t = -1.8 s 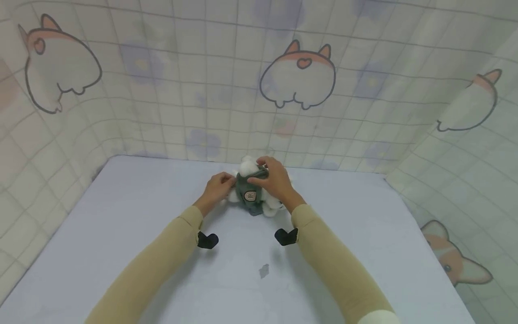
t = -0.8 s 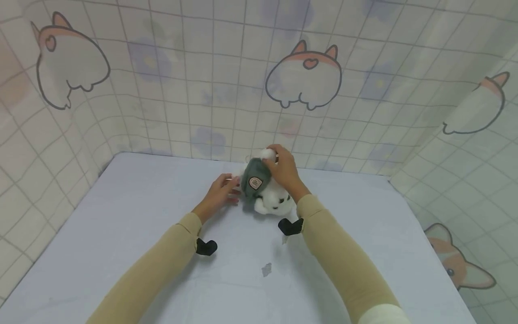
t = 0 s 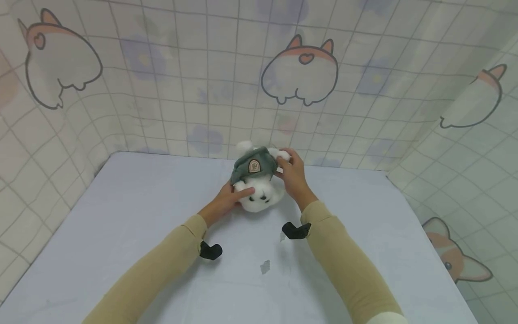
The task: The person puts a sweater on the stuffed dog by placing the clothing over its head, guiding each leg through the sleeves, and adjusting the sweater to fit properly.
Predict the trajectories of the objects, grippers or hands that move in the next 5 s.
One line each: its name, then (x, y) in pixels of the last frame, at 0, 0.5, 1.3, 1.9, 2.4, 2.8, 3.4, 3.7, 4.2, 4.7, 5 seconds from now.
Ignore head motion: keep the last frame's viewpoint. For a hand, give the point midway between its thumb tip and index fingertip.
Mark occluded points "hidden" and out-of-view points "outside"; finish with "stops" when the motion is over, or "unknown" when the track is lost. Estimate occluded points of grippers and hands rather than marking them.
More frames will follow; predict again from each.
white stuffed dog: (258, 178) (255, 179) (249, 189) (247, 187) (245, 186) (244, 187) (248, 191) stops
small green sweater: (254, 166) (258, 172) (255, 189) (256, 186) (254, 185) (252, 184) (258, 188) stops
left hand: (250, 179) (247, 176) (243, 182) (245, 168) (244, 168) (242, 171) (252, 176) (257, 176) (255, 175) (256, 170) (255, 174)
right hand: (277, 153) (277, 170) (266, 195) (273, 175) (272, 174) (272, 174) (269, 180) (267, 180) (256, 171) (264, 180) (268, 177)

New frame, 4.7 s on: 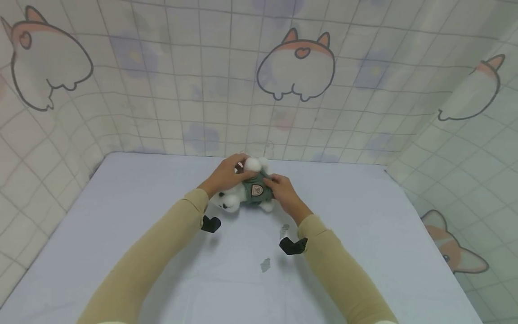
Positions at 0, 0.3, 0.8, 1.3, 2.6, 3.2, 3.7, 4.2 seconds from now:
white stuffed dog: (245, 189) (246, 188) (248, 187) (247, 186) (266, 167) (269, 174) (267, 177) (260, 180)
small green sweater: (257, 189) (257, 189) (253, 187) (250, 186) (270, 177) (268, 188) (264, 190) (257, 195)
left hand: (254, 168) (252, 172) (249, 179) (245, 177) (248, 166) (254, 174) (251, 165) (248, 177)
right hand: (262, 178) (266, 174) (259, 167) (264, 169) (288, 178) (275, 178) (273, 180) (267, 180)

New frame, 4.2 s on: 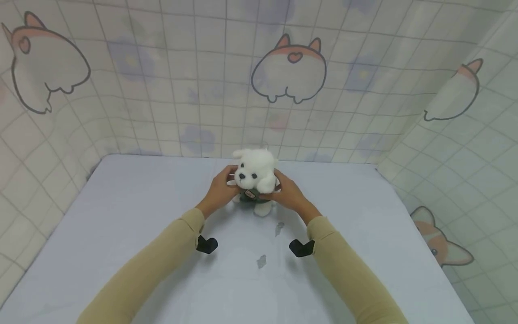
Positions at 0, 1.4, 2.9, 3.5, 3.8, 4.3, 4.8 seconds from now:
white stuffed dog: (256, 180) (247, 168) (249, 170) (248, 175) (248, 167) stops
small green sweater: (253, 194) (245, 174) (247, 178) (246, 184) (246, 178) stops
left hand: (244, 177) (231, 176) (233, 191) (231, 196) (234, 195) (233, 179) (237, 176)
right hand: (262, 180) (255, 181) (258, 191) (259, 199) (258, 195) (257, 179) (252, 176)

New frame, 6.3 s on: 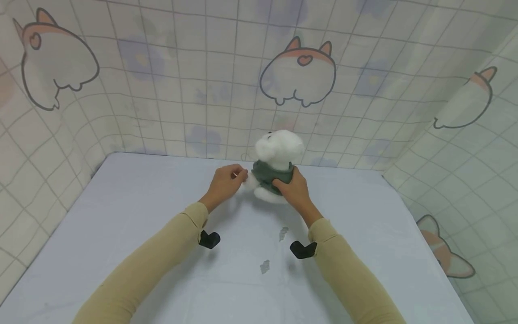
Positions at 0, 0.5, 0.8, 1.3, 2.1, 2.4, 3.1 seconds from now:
white stuffed dog: (274, 167) (276, 167) (276, 167) (271, 167) (269, 159) (265, 160) (260, 168)
small green sweater: (272, 176) (272, 173) (271, 171) (266, 168) (268, 162) (262, 169) (258, 181)
left hand: (247, 174) (248, 169) (251, 168) (249, 161) (252, 165) (253, 166) (250, 170)
right hand: (279, 173) (279, 172) (276, 172) (270, 173) (272, 167) (270, 170) (266, 179)

